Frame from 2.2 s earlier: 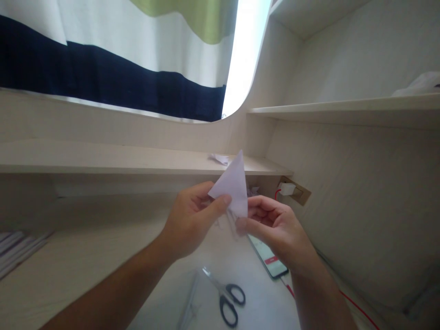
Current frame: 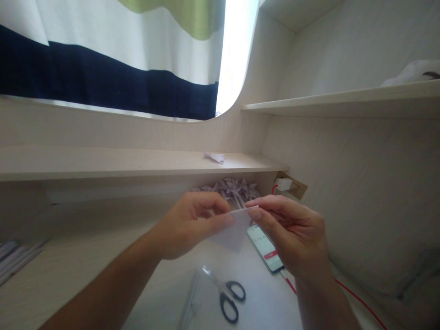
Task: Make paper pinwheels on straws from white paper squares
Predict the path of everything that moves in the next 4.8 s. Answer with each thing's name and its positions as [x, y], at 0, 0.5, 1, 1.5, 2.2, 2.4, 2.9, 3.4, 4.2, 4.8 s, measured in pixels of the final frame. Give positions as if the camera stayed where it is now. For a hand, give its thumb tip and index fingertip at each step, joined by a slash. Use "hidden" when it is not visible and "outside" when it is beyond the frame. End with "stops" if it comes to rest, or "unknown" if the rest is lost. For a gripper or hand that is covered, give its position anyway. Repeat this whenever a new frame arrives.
white paper square: [234, 228] [236, 229] [236, 229] [236, 233] [248, 216] [249, 212] [242, 221] [233, 197] [241, 198] [235, 197]
left hand: [238, 218]/[234, 223] [238, 220]/[234, 228] [238, 218]/[228, 228] [238, 215]/[235, 226] [237, 214]/[225, 229] [236, 213]/[221, 230] [237, 211]/[231, 224] [222, 189]/[224, 198] [239, 216]/[237, 194] [227, 197]/[228, 199]
right hand: [249, 209]/[246, 208] [251, 206]/[247, 210] [244, 206]/[242, 212] [239, 212]/[238, 218] [250, 196]/[249, 205] [254, 191]/[253, 200] [242, 201]/[242, 210] [246, 198]/[239, 202] [241, 202]/[241, 209] [236, 201]/[236, 202]

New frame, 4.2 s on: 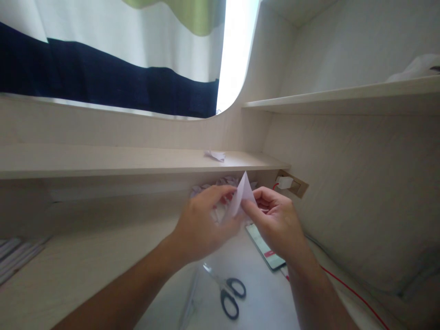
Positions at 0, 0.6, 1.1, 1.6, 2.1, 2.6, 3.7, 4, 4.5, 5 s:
white paper square: [242, 196] [236, 195] [241, 209] [231, 216] [241, 197] [242, 193] [241, 213] [240, 212] [243, 209] [236, 194]
left hand: [240, 214]/[238, 192] [228, 194]/[229, 197] [217, 206]/[232, 201] [214, 207]/[229, 209] [240, 218]/[232, 225] [232, 206]/[233, 213] [223, 224]/[220, 232] [226, 218]/[224, 225] [229, 209]/[229, 214] [224, 196]/[223, 203]
right hand: [242, 200]/[242, 207] [237, 199]/[237, 200] [248, 202]/[247, 198] [238, 213]/[242, 204] [250, 195]/[252, 187] [251, 196]/[254, 187] [251, 192]/[253, 192] [256, 190]/[255, 189] [264, 185]/[260, 186] [233, 208]/[230, 212]

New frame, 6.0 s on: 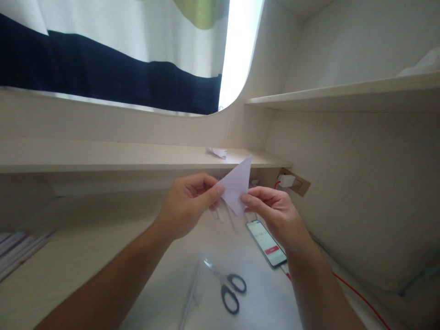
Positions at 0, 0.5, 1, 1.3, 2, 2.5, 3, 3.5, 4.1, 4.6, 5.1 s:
white paper square: [236, 186] [239, 201] [234, 218] [234, 230] [227, 223] [227, 210] [224, 214] [222, 207] [219, 191] [217, 189] [215, 186]
black-handled scissors: [226, 282] [226, 282] [226, 282] [226, 282] [226, 282] [226, 282] [226, 282] [226, 282] [226, 272] [237, 270] [240, 273]
left hand: [226, 188]/[222, 198] [231, 205]/[223, 216] [226, 217]/[222, 222] [224, 223]/[222, 228] [230, 214]/[228, 214] [220, 199]/[223, 202] [217, 210]/[223, 205] [218, 201]/[219, 204] [216, 186]/[215, 190] [214, 183]/[212, 187] [213, 181]/[213, 180]
right hand: [243, 199]/[238, 201] [246, 195]/[240, 197] [252, 200]/[251, 201] [257, 212]/[258, 216] [252, 216]/[250, 221] [247, 203]/[248, 200] [235, 218]/[235, 224] [234, 285]/[236, 288] [237, 290]/[239, 287] [244, 282]/[246, 265] [256, 289]/[256, 288]

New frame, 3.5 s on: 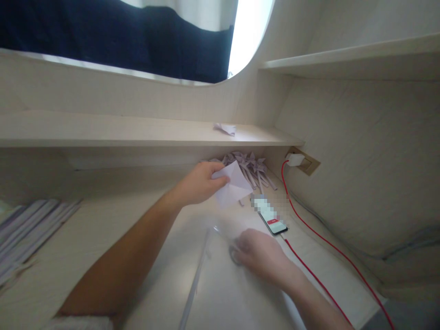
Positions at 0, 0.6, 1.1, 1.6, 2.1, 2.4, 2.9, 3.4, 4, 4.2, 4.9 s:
white paper square: [232, 184] [231, 169] [228, 167] [227, 164] [226, 162] [232, 166] [239, 171] [240, 171] stops
black-handled scissors: [231, 244] [233, 237] [243, 235] [246, 238] [242, 222] [240, 226] [246, 225] [247, 225] [248, 225] [249, 224] [252, 222]
left hand: [229, 178]/[229, 181] [229, 164]/[226, 168] [226, 161]/[223, 165] [226, 159]/[225, 158] [223, 156]/[221, 155] [230, 162]/[226, 160] [237, 168]/[232, 168] [238, 168]/[233, 168] [239, 169]/[234, 168] [240, 169]/[235, 169] [240, 179]/[233, 185]
right hand: [240, 246]/[242, 248] [242, 250]/[243, 248] [248, 244]/[250, 232] [258, 249]/[258, 249] [234, 238]/[240, 234] [230, 247]/[236, 239] [233, 244]/[240, 239] [234, 242]/[243, 239] [235, 243]/[244, 239] [236, 242]/[244, 239] [239, 239]/[247, 237]

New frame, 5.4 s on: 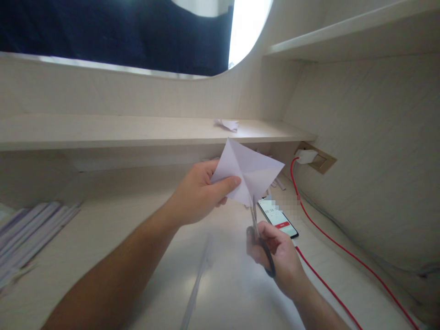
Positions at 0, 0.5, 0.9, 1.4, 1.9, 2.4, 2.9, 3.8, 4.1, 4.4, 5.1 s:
white paper square: [245, 173] [244, 174] [242, 175] [246, 181] [247, 184] [240, 177] [248, 225] [241, 172] [246, 177] [246, 177] [251, 184]
black-handled scissors: [256, 233] [256, 233] [254, 231] [254, 230] [255, 230] [252, 237] [274, 216] [253, 233] [253, 232] [254, 230] [256, 227]
left hand: [241, 180]/[233, 189] [240, 181]/[231, 193] [235, 180]/[228, 192] [235, 187]/[231, 197] [238, 190]/[233, 200] [232, 183]/[229, 192] [235, 218]/[234, 222] [237, 172]/[230, 184] [241, 176]/[236, 189] [241, 178]/[236, 189] [243, 186]/[242, 194]
right hand: [243, 251]/[253, 247] [243, 250]/[254, 248] [241, 247]/[256, 250] [241, 246]/[255, 249] [242, 245]/[258, 249] [238, 248]/[253, 249] [256, 223]/[266, 217] [238, 246]/[248, 241] [237, 246]/[250, 242] [239, 242]/[253, 242] [240, 240]/[256, 243]

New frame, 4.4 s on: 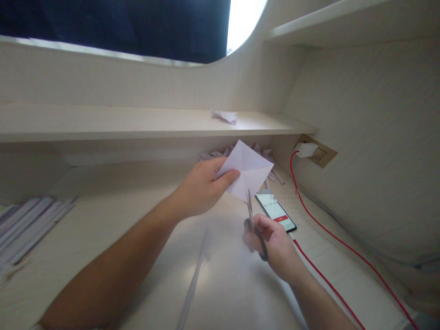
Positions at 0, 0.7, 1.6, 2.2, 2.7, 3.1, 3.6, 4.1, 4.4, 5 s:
white paper square: [244, 171] [249, 177] [248, 177] [234, 195] [266, 199] [268, 197] [249, 180] [245, 169] stops
black-handled scissors: [252, 225] [254, 222] [253, 220] [286, 202] [296, 211] [296, 213] [263, 211] [247, 223] [249, 222] [251, 221]
left hand: [239, 171]/[234, 183] [241, 179]/[240, 188] [234, 182]/[238, 186] [220, 189]/[223, 193] [257, 202]/[253, 196] [265, 199]/[254, 192] [240, 181]/[240, 189] [237, 172]/[235, 180] [239, 174]/[234, 184] [239, 173]/[235, 183]
right hand: [236, 237]/[251, 236] [238, 235]/[254, 237] [239, 234]/[254, 237] [261, 212]/[267, 210] [270, 211]/[276, 207] [271, 209]/[280, 212] [247, 219]/[253, 220] [234, 235]/[243, 237] [235, 233]/[245, 236] [237, 229]/[250, 237]

